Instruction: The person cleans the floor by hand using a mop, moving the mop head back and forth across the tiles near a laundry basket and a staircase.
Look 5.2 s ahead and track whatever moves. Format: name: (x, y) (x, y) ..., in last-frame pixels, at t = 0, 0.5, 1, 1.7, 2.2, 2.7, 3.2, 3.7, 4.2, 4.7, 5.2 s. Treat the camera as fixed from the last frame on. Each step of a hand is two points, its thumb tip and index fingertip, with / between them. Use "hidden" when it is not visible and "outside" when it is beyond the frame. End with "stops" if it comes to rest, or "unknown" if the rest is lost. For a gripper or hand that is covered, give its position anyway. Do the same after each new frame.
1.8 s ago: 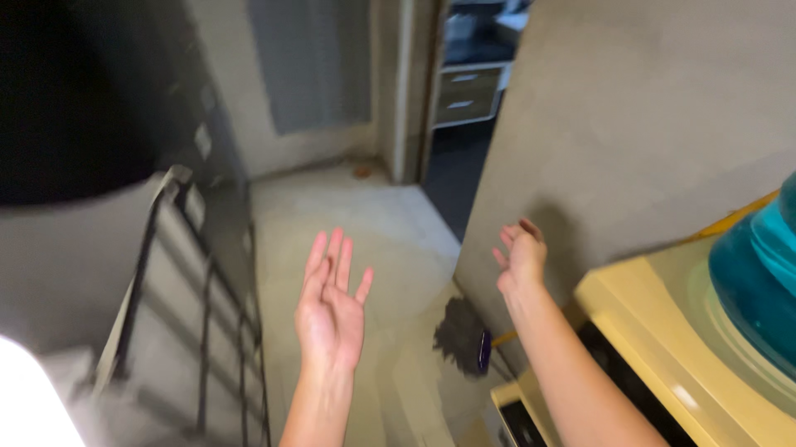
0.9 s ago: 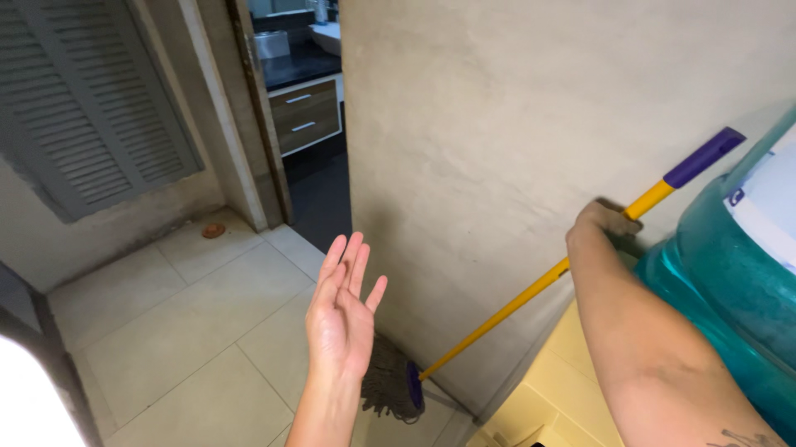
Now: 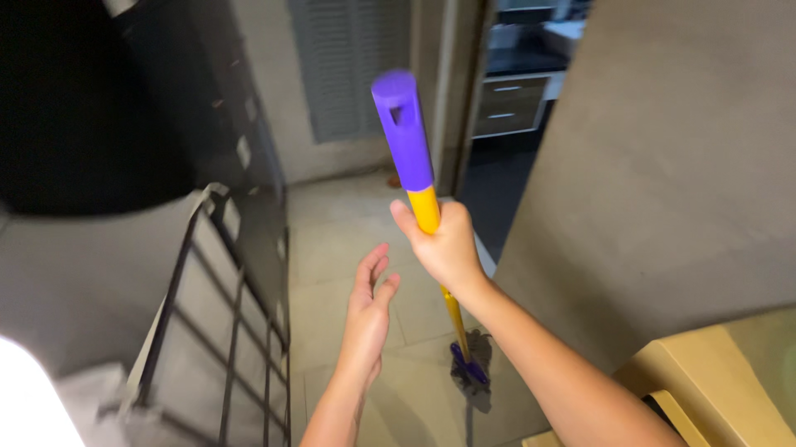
mop with yellow and purple handle: (450, 302) (259, 336) (132, 427) outside outside outside outside outside outside outside outside
left hand: (395, 277)/(386, 245) (308, 351)/(291, 311) outside outside outside outside outside outside outside outside outside
right hand: (397, 206)/(418, 236) (62, 237)/(147, 252) outside outside outside outside outside outside outside outside outside

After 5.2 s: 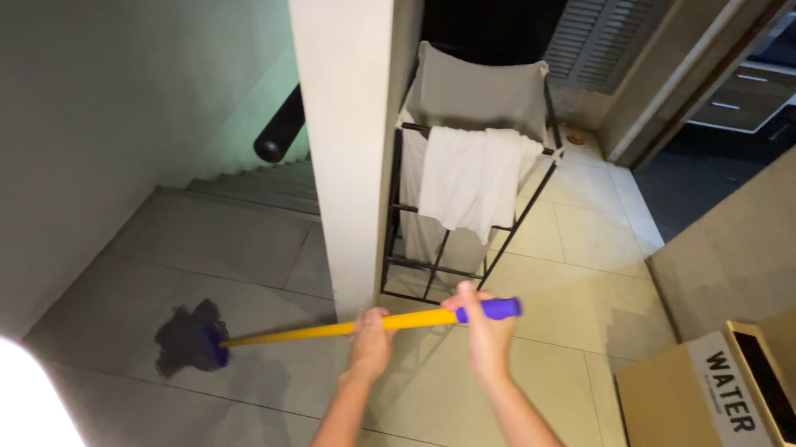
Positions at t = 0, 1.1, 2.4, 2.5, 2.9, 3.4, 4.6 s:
mop with yellow and purple handle: (346, 329) (351, 348) (256, 335) (231, 339) (235, 342) (380, 334) (153, 338)
left hand: (393, 331)/(384, 314) (411, 326)/(417, 311) (308, 343)/(301, 328) (284, 345)/(274, 327) (289, 351)/(279, 322) (445, 323)/(440, 301) (206, 361)/(208, 334)
right hand: (467, 288)/(461, 308) (576, 264)/(579, 285) (351, 309)/(350, 320) (311, 315)/(308, 329) (319, 311)/(316, 328) (526, 247)/(532, 271) (206, 344)/(203, 361)

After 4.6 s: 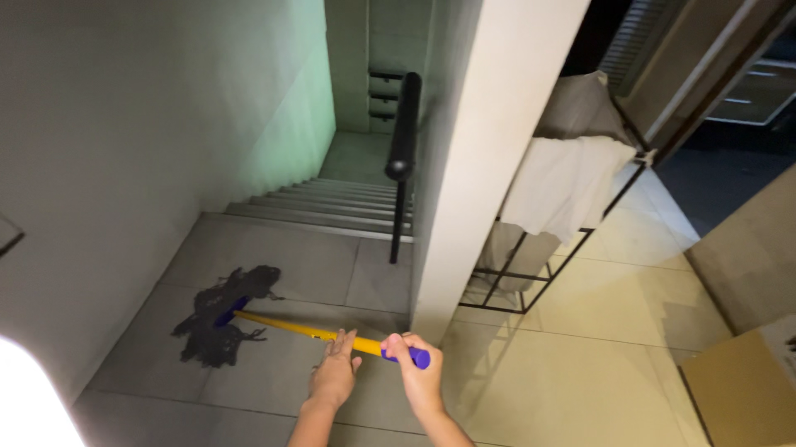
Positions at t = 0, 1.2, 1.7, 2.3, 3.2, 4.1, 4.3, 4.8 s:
mop with yellow and purple handle: (318, 334) (366, 330) (298, 324) (444, 335) (295, 315) (331, 303) (334, 312) (199, 313)
left hand: (355, 360)/(350, 333) (408, 339)/(408, 322) (332, 345)/(341, 318) (508, 347)/(503, 328) (342, 336)/(346, 321) (402, 302)/(394, 291) (399, 311)/(393, 301) (252, 330)/(256, 309)
right hand: (394, 337)/(391, 354) (477, 316)/(478, 325) (368, 317)/(363, 335) (598, 309)/(595, 332) (383, 317)/(381, 336) (458, 251)/(461, 272) (456, 258)/(460, 278) (266, 303)/(263, 325)

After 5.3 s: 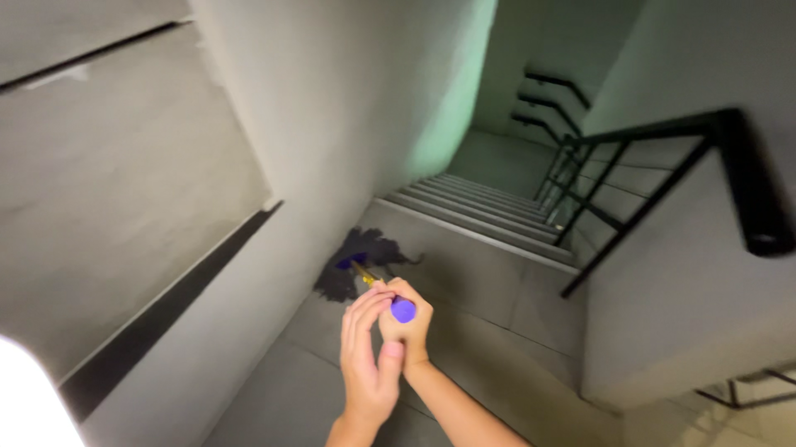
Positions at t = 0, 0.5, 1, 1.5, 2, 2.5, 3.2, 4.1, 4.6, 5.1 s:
mop with yellow and purple handle: (371, 281) (321, 313) (265, 390) (219, 385) (274, 305) (216, 338) (193, 357) (258, 286) (146, 356) (164, 332)
left hand: (391, 337)/(386, 306) (227, 366)/(238, 364) outside outside (190, 355)/(183, 353) (57, 423)/(42, 419) outside (159, 347)/(166, 342) outside outside
right hand: (380, 295)/(382, 300) (294, 362)/(281, 354) outside (183, 437)/(182, 426) (267, 344)/(261, 336) (191, 386)/(180, 384) (167, 412)/(155, 407) (263, 318)/(252, 314) (102, 413)/(106, 397) (144, 379)/(138, 366)

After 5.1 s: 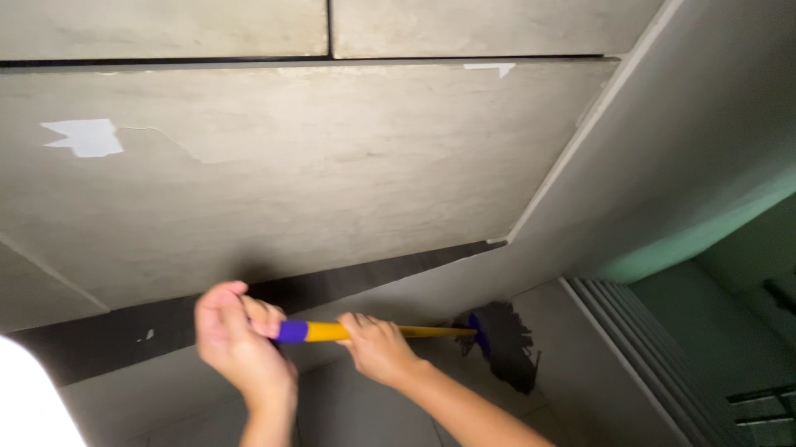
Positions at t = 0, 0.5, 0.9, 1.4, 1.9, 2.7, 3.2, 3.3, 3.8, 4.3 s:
mop with yellow and purple handle: (404, 332) (451, 327) (377, 341) (265, 381) (350, 396) (516, 339) (396, 363) (350, 374) (244, 416) (356, 382)
left hand: (226, 294)/(241, 293) (371, 328)/(359, 316) (246, 333)/(224, 309) (21, 355)/outside (167, 415)/(177, 402) (479, 364)/(457, 337) (257, 364)/(235, 334) (173, 371)/(149, 342) outside (162, 378)/(137, 357)
right hand: (342, 341)/(346, 325) (417, 344)/(417, 332) (329, 355)/(333, 342) (194, 389)/(206, 374) (290, 421)/(292, 403) (487, 356)/(489, 342) (335, 371)/(351, 359) (285, 382)/(302, 369) (159, 418)/(183, 403) (284, 393)/(299, 377)

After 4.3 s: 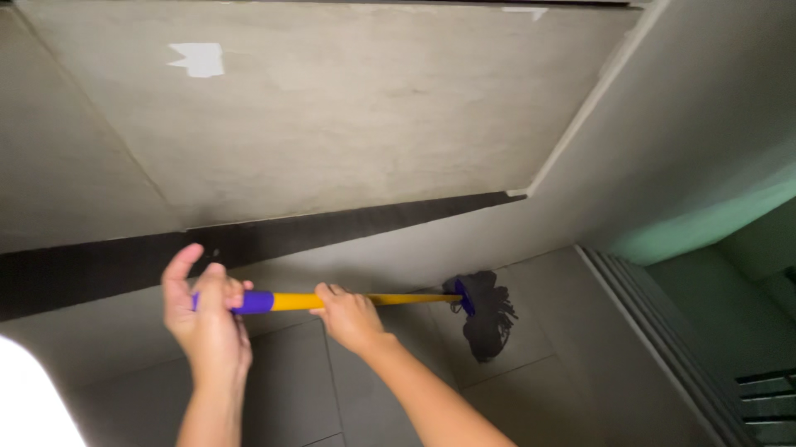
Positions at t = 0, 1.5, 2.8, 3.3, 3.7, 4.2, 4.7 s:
mop with yellow and purple handle: (378, 299) (338, 321) (373, 323) (362, 343) (464, 327) (477, 316) (351, 343)
left hand: (219, 269)/(199, 250) (141, 275)/(138, 261) (179, 266)/(189, 262) (127, 257)/(139, 292) (363, 320)/(373, 334) (400, 309)/(408, 312) (141, 267)/(167, 278)
right hand: (313, 310)/(326, 298) (256, 329)/(280, 313) (301, 329)/(318, 310) (278, 334)/(297, 316) (420, 337)/(425, 323) (437, 329)/(442, 313) (281, 335)/(299, 323)

